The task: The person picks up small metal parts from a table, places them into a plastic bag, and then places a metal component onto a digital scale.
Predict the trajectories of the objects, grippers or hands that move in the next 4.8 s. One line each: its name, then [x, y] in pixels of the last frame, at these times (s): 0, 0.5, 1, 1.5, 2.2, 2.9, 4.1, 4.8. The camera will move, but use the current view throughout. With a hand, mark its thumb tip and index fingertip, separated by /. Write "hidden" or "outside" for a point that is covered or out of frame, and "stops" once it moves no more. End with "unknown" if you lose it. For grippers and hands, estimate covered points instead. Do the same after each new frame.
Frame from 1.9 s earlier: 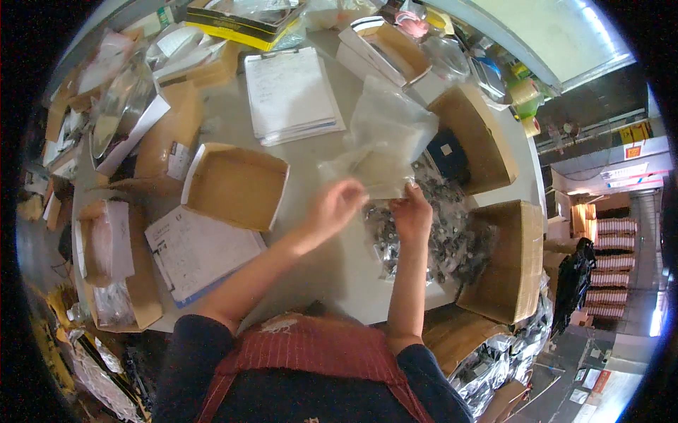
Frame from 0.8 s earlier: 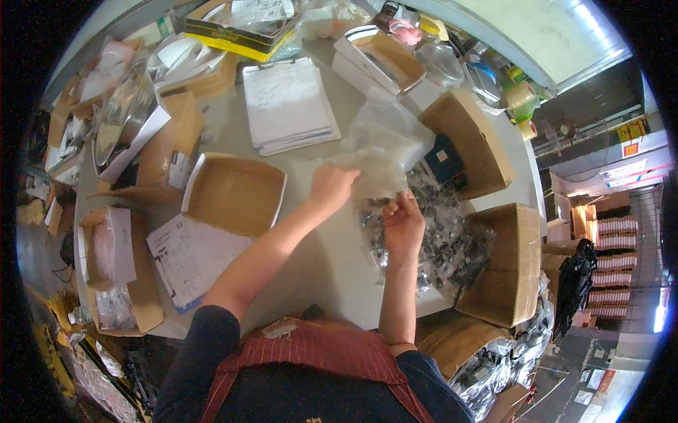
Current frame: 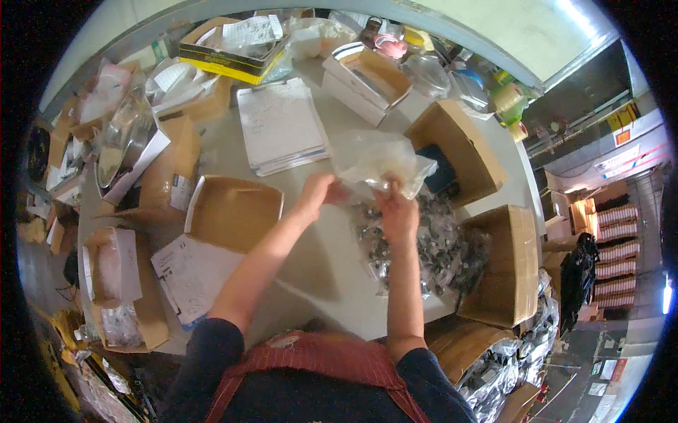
large clear plastic bag: [379, 164] [376, 183] [340, 257] [369, 246] [339, 271] [348, 269] [306, 237] [338, 106]
left hand: [337, 177]/[344, 185] [309, 208]/[322, 220] [325, 354]/[330, 363] [315, 208]/[312, 177] [336, 218]/[337, 215] [325, 252]/[324, 244] [277, 248]/[289, 238] [251, 266]/[248, 250]
right hand: [390, 188]/[385, 180] [395, 223]/[398, 211] [383, 256]/[377, 264] [383, 232]/[403, 205] [352, 253]/[350, 252] [354, 280]/[353, 273] [333, 270]/[341, 223] [369, 185]/[380, 166]

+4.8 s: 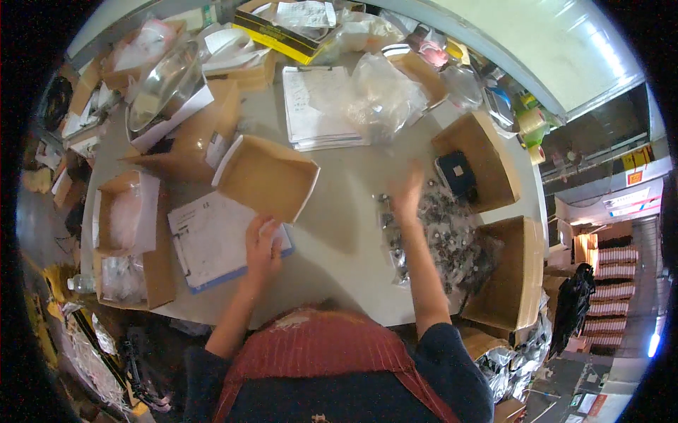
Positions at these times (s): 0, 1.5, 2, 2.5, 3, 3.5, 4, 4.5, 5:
large brown cardboard box: [506, 273] [506, 273] [506, 273] [506, 273] [506, 273] [506, 273] [506, 273] [506, 273] [509, 253]
plastic bag of black items: [483, 262] [483, 262] [483, 262] [483, 262] [470, 257] [489, 280] [523, 360] [499, 365] hidden
pile of bagged metal parts: [434, 235] [424, 231] [429, 231] [443, 240] [453, 249] stops
left hand: [274, 238]/[275, 220] [259, 291]/[272, 275] [256, 289]/[269, 274] [254, 287]/[265, 271] [257, 294]/[268, 274] [255, 289]/[267, 271] [264, 284]/[270, 271] [270, 295]/[277, 278] [310, 293]/[326, 279]
right hand: [397, 177]/[410, 162] [378, 233]/[398, 211] [432, 232]/[454, 214] [405, 229]/[430, 216] [454, 259]/[483, 257] [482, 283]/[496, 277] [517, 376]/[518, 371] [478, 357]/[500, 352] [511, 291]/[540, 264]

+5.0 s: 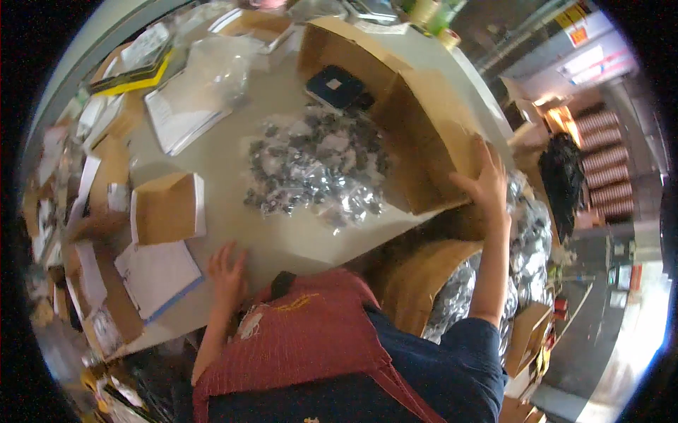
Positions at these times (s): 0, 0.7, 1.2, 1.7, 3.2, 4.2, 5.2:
large brown cardboard box: [429, 141] [466, 143] [225, 205] [191, 323] [222, 292] [222, 278] [243, 164]
pile of bagged metal parts: [316, 167] [316, 167] [316, 167] [329, 164] [326, 163] [328, 165] [322, 170]
left hand: [237, 273]/[242, 253] [274, 231]/[249, 198] [178, 292]/[180, 273] [149, 375]/[125, 334] [169, 292]/[169, 256] [173, 265]/[168, 247] [193, 207]/[216, 120]
right hand: [449, 183]/[474, 137] [514, 213]/[521, 179] [359, 205]/[316, 157] [287, 192]/[255, 175] [276, 188]/[266, 181] [267, 175]/[258, 162] [329, 190]/[310, 132]

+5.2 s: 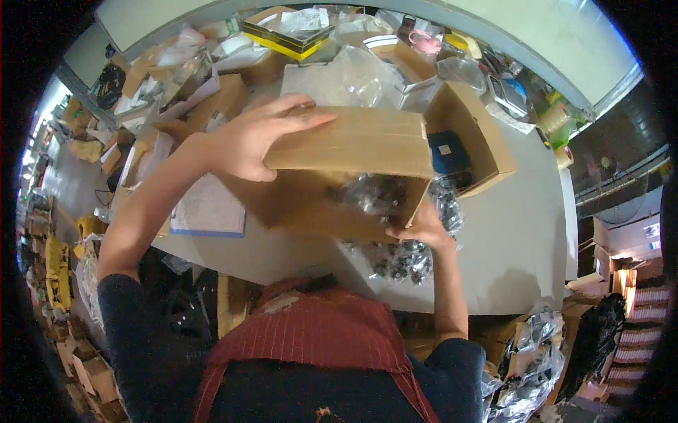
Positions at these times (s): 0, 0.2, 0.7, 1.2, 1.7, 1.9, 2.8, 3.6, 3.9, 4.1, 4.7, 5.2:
large brown cardboard box: [334, 169] [360, 174] [471, 165] [566, 211] [516, 242] [501, 246] [493, 237] stops
blue digital scale: [448, 157] [448, 157] [448, 157] [448, 157] [441, 158] [440, 161] [300, 206] [312, 202] [313, 199] [310, 201] [294, 207] [299, 210]
shallow white-edged cardboard tray: [245, 159] [245, 159] [245, 159] [245, 159] [245, 159] [245, 159] [245, 159] [245, 159] [245, 159] [245, 159] [245, 159] [260, 137]
pile of bagged metal parts: [418, 238] [418, 238] [418, 238] [418, 238] [418, 238] [418, 238] [406, 173] [395, 205] stops
left hand: [272, 174]/[329, 120] [302, 170]/[347, 125] [373, 132]/[404, 83] [383, 193]/[387, 156] [421, 156]/[406, 127] [429, 156]/[411, 138] [292, 169]/[290, 168] [307, 169]/[304, 165] [299, 191]/[299, 174] [288, 225]/[281, 206] [254, 219]/[245, 209] [259, 174]/[261, 168]
right hand: [389, 236]/[403, 178] [404, 218]/[445, 165] [468, 222]/[513, 200] [520, 259]/[543, 264] [477, 300]/[503, 308] [463, 302]/[482, 302] [372, 234]/[375, 221] [358, 230]/[359, 221] [358, 230]/[357, 218] [339, 229]/[343, 208] [306, 236]/[317, 203] [319, 235]/[323, 212]

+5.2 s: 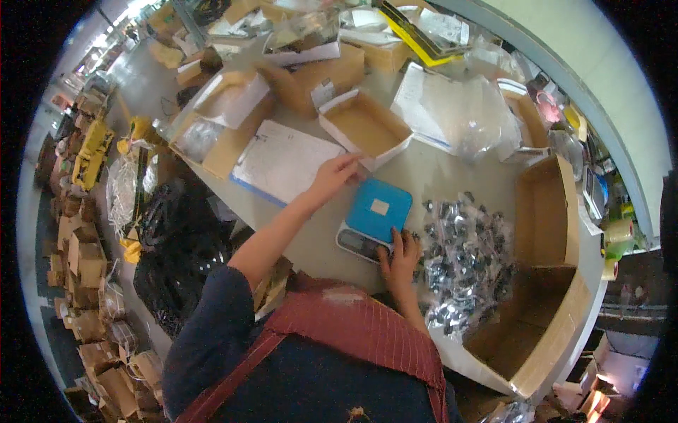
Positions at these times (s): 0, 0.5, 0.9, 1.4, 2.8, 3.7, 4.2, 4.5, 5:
small bagged metal part: hidden [413, 236] [418, 237] [434, 217] [389, 204] [391, 202] [458, 202] hidden hidden
small bagged metal part: hidden hidden hidden hidden [432, 237] [382, 215] [377, 210] stops
small bagged metal part: hidden hidden hidden hidden hidden hidden hidden [435, 202] [425, 219]
left hand: [350, 165]/[353, 158] [281, 214]/[283, 201] stops
right hand: [382, 249]/[396, 230] [397, 269]/[397, 252] [417, 240]/[425, 231] [424, 219]/[430, 213] [434, 243]/[438, 230] [383, 216]/[388, 200] [456, 209]/[456, 192] [439, 203]/[448, 194] [440, 206]/[440, 203]

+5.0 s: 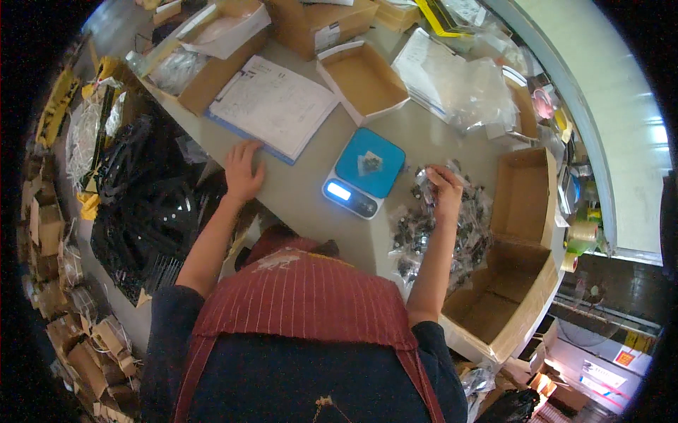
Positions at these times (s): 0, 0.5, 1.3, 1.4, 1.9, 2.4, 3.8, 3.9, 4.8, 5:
small bagged metal part: [370, 164] [370, 164] [370, 164] [370, 164] [371, 161] [340, 139] [345, 143] [359, 146] [368, 117] [377, 84]
small bagged metal part: [425, 180] [413, 180] [413, 170] [426, 173] [430, 180] [393, 164] [393, 164] [393, 164] [382, 113] [391, 80]
small bagged metal part: hidden hidden hidden hidden hidden [404, 217] [397, 220] [403, 218] [367, 168] [367, 168]
left hand: [261, 163]/[259, 144] [261, 153]/[259, 140] [307, 156]/[317, 152] [318, 162]/[328, 156] [368, 163]/[370, 148] [345, 133]/[350, 128] [353, 133]/[354, 137] [366, 140]/[366, 141] [374, 134]/[370, 123] [381, 93]/[381, 83]
right hand: [431, 171]/[431, 168] [419, 167]/[417, 164] [414, 171]/[416, 168] [420, 171]/[423, 169] [419, 179]/[420, 178] [416, 183]/[424, 167] [402, 219]/[410, 207] [405, 216]/[413, 209] [411, 178]/[422, 163] [404, 181]/[413, 170]

